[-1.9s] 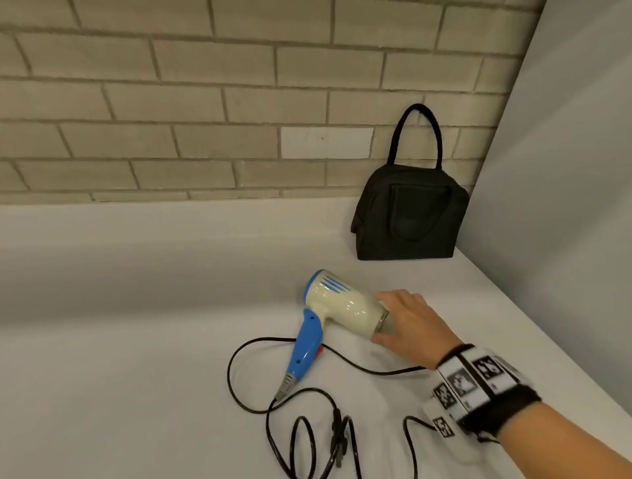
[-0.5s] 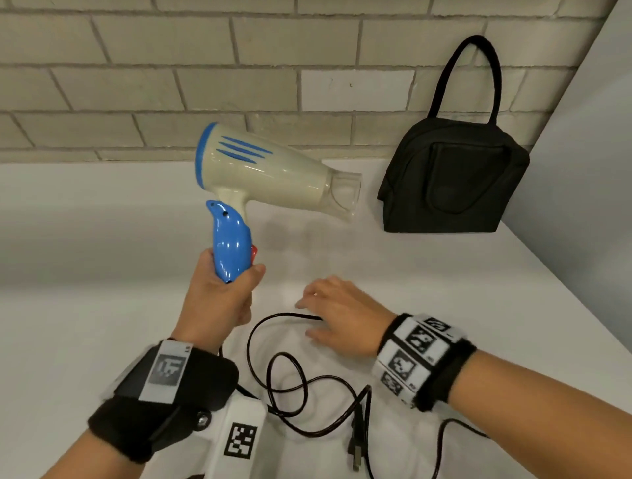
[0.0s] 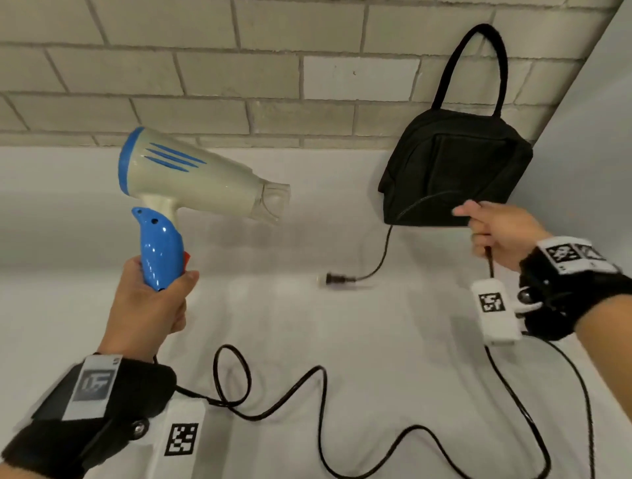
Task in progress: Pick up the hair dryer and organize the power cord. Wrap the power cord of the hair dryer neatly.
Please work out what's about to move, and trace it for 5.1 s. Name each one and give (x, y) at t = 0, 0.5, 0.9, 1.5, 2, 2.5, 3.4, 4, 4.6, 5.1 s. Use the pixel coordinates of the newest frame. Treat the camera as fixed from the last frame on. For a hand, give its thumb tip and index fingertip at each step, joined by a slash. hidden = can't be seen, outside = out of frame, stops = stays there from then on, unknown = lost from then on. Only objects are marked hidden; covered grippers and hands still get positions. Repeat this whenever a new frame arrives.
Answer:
cream and blue hair dryer: (183, 188) (211, 232) (240, 247) (245, 259) (223, 299) stops
black power cord with plug: (365, 454) (396, 365) (389, 404) (391, 398) (387, 306) (403, 273) (350, 321) (362, 313) (347, 313) (277, 369)
left hand: (192, 268)/(176, 256) (208, 298)/(195, 287) (249, 300)/(233, 294) (261, 300)/(248, 310) (320, 354)/(317, 313) (195, 283)/(209, 301) (246, 308)/(274, 330) (152, 284)/(195, 302) (252, 302)/(286, 328) (280, 289)/(303, 334)
right hand: (469, 198)/(459, 211) (586, 124)/(536, 152) (445, 250)/(428, 265) (341, 391)/(335, 365) (383, 300)/(372, 303) (464, 276)/(462, 284) (412, 319)/(375, 281) (547, 278)/(536, 285) (419, 282)/(420, 232) (268, 386)/(294, 387)

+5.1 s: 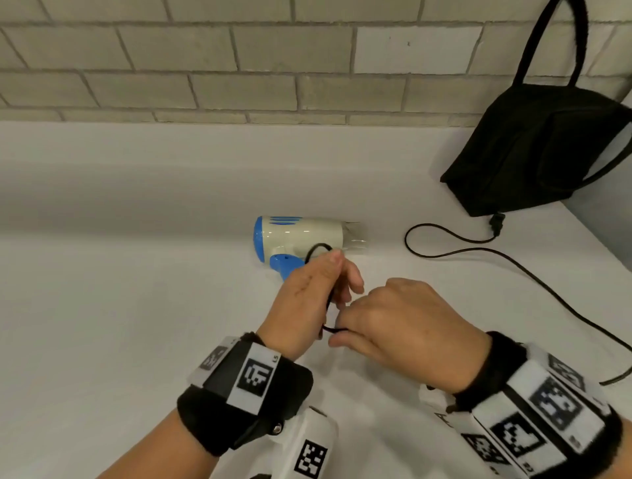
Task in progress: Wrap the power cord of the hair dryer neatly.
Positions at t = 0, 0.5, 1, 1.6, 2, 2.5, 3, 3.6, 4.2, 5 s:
black power cord with plug: (331, 328) (386, 306) (364, 292) (343, 277) (333, 289) (340, 267) (392, 310) (375, 282) (360, 262) (386, 295)
left hand: (343, 248)/(365, 291) (376, 271)/(390, 323) (345, 279)/(353, 331) (320, 248)/(326, 303) (337, 251)/(348, 296) (353, 268)/(361, 302) (378, 305)/(367, 341) (351, 259)/(345, 309) (341, 232)/(343, 283) (395, 284)/(379, 326)
right hand: (327, 338)/(349, 344) (364, 328)/(354, 277) (363, 283)/(375, 299) (347, 263)/(333, 280) (342, 286)/(343, 316) (344, 350)/(354, 373) (379, 317)/(372, 296) (359, 271)/(362, 284) (365, 293)/(386, 323) (382, 316)/(392, 280)

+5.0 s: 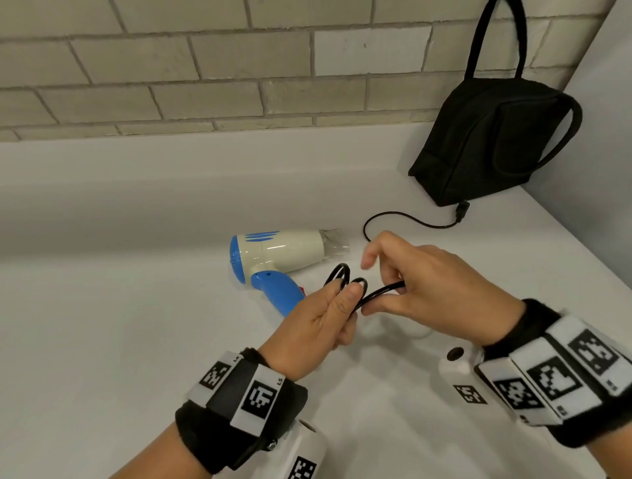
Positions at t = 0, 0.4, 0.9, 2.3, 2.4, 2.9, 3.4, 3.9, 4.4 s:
black power cord with plug: (354, 286) (339, 283) (354, 297) (219, 262) (225, 265) (265, 259) (276, 256) (326, 258) (331, 269)
left hand: (360, 275)/(349, 317) (364, 306)/(347, 304) (345, 275)/(342, 293) (170, 251)/(173, 286) (179, 252)/(181, 288) (236, 253)/(245, 285) (253, 239)/(258, 277) (339, 261)/(343, 284) (349, 282)/(339, 295)
right hand: (351, 307)/(358, 272) (336, 290)/(339, 285) (340, 270)/(349, 267) (539, 320)/(539, 324) (538, 346)/(541, 354) (436, 291)/(421, 239) (326, 285)/(317, 280) (317, 316)/(332, 324) (332, 329)/(333, 336)

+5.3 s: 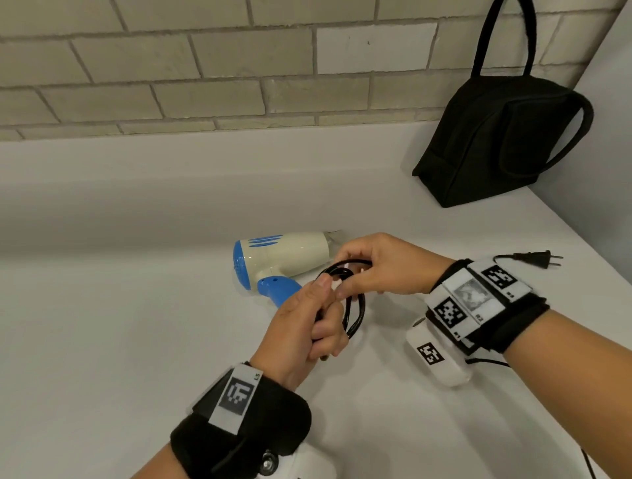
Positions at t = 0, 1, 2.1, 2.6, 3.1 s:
black power cord with plug: (351, 301) (316, 274) (305, 280) (308, 264) (328, 282)
left hand: (326, 273)/(323, 316) (323, 259)/(336, 293) (262, 242)/(263, 288) (331, 260)/(326, 292) (358, 283)/(349, 307)
right hand: (330, 290)/(331, 278) (337, 339)/(363, 344) (340, 269)/(341, 277) (329, 324)/(335, 322) (325, 351)/(335, 345)

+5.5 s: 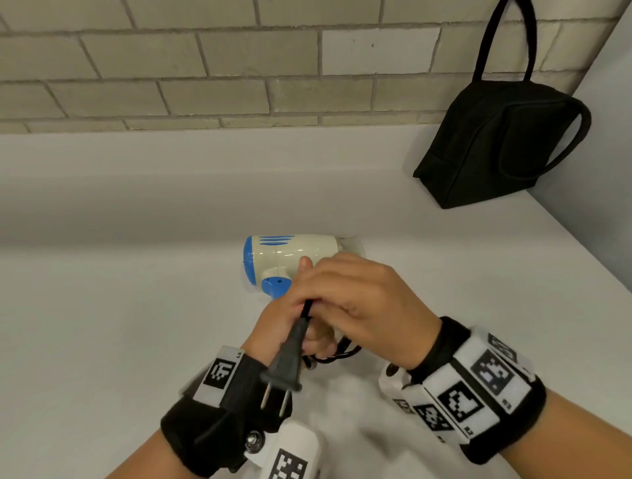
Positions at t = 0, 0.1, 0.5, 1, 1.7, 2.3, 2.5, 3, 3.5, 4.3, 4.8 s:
black power cord with plug: (326, 346) (337, 320) (348, 331) (358, 328) (350, 312) (341, 305) (333, 305) (334, 292) (331, 302) (354, 296) (356, 311)
left hand: (311, 273)/(317, 319) (292, 248)/(321, 308) (355, 308)/(347, 329) (371, 310)/(358, 278) (349, 283)/(349, 280) (338, 282)/(337, 265) (330, 275)/(324, 255) (337, 274)/(325, 257) (335, 279)/(342, 289) (347, 268)/(350, 264) (348, 287)/(356, 272)
right hand: (305, 293)/(288, 302) (315, 263)/(305, 274) (324, 270)/(328, 253) (341, 269)/(357, 262) (351, 292)/(354, 270) (338, 302)/(333, 292) (340, 301)/(334, 291) (337, 280)/(341, 269) (334, 308)/(347, 269) (388, 287)/(391, 272) (399, 252)/(394, 238)

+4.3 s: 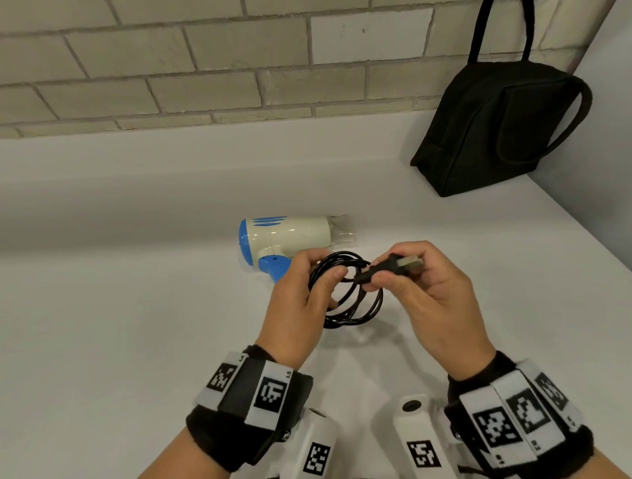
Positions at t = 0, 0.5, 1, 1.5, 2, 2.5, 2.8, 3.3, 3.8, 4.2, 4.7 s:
black power cord with plug: (347, 289) (349, 305) (350, 312) (355, 305) (338, 286) (328, 281) (325, 270) (343, 257) (337, 272) (323, 298) (311, 332)
left hand: (340, 261)/(343, 257) (342, 281)/(349, 265) (359, 297)/(355, 280) (343, 285)/(341, 275) (327, 265)/(334, 262) (317, 257)/(332, 263) (312, 250)/(306, 248) (334, 295)/(330, 245) (349, 290)/(353, 266) (322, 306)/(311, 281) (305, 319)/(294, 311)
right hand: (379, 279)/(381, 264) (390, 243)/(385, 229) (328, 245)/(339, 255) (345, 292)/(337, 292) (345, 274)/(346, 247) (333, 270)/(322, 262) (343, 247)/(347, 232) (354, 214)/(358, 207) (356, 226)/(352, 230) (335, 264)/(335, 260) (338, 307)/(340, 306)

